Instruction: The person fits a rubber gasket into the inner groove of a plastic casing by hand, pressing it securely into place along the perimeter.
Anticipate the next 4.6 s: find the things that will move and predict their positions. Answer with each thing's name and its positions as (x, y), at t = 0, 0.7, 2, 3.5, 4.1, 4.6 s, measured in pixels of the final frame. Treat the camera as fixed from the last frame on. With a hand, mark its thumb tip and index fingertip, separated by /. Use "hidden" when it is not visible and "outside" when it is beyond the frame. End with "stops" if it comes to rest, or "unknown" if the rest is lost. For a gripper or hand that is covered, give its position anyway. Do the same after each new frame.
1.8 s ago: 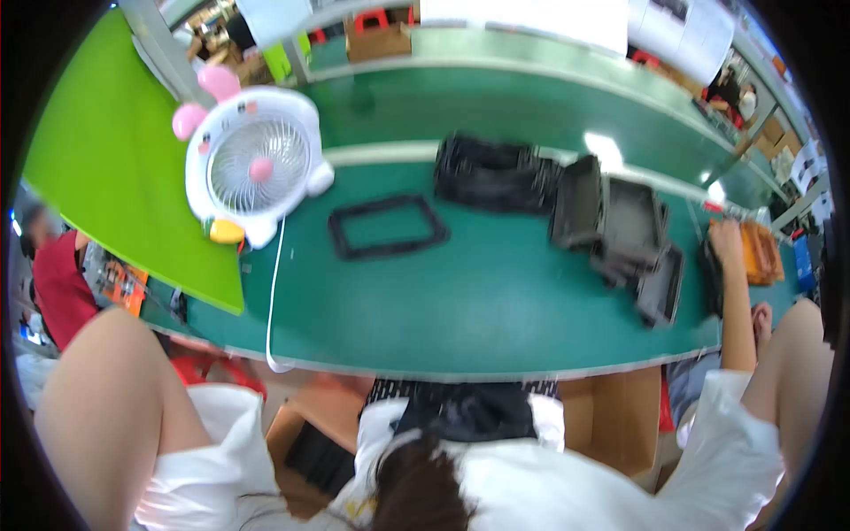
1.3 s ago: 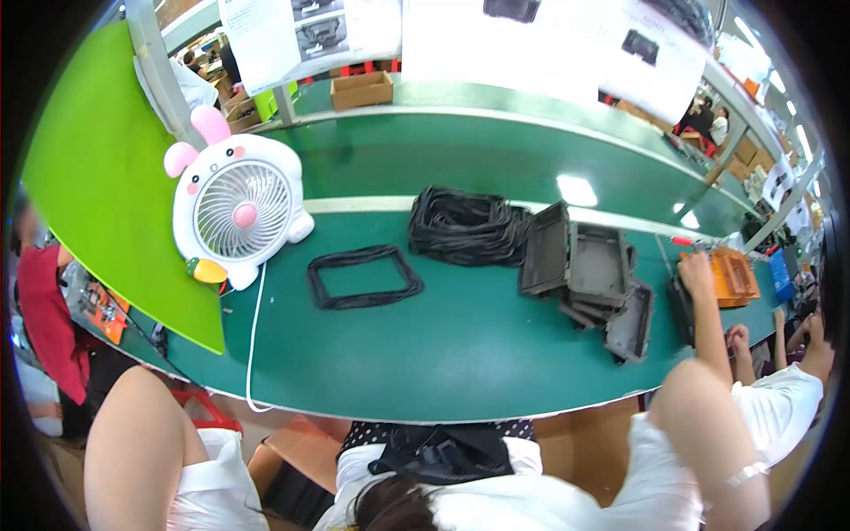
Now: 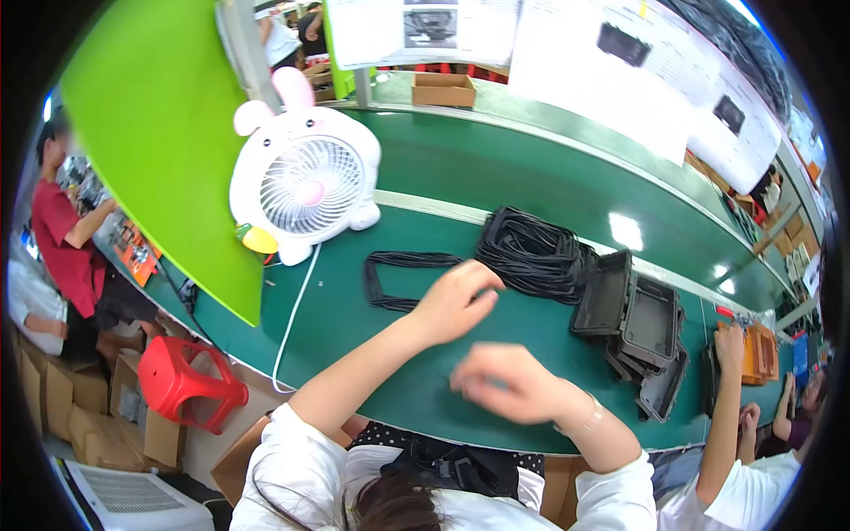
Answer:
left hand: (488, 298)/(493, 287) (454, 284)/(449, 274) unknown
right hand: (479, 393)/(465, 386) (491, 331)/(487, 326) (489, 337)/(485, 331) stops

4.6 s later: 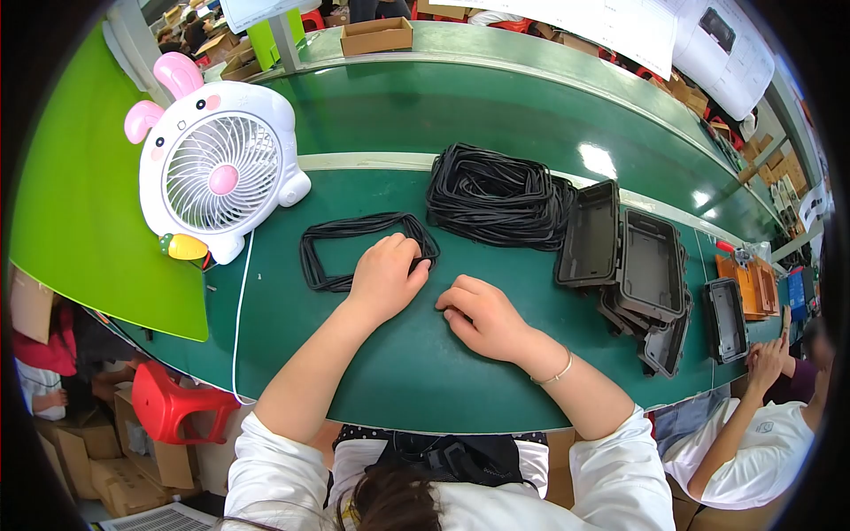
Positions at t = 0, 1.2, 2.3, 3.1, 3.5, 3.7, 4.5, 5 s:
left hand: (426, 267)/(411, 263) (425, 269)/(412, 263) (427, 270)/(412, 265) (426, 271)/(412, 265) (424, 270)/(413, 265) (426, 271)/(413, 266) (423, 273)/(412, 265) (415, 249)/(403, 239)
right hand: (452, 313)/(446, 306) (451, 313)/(446, 309) outside outside outside/(668, 515) outside outside outside

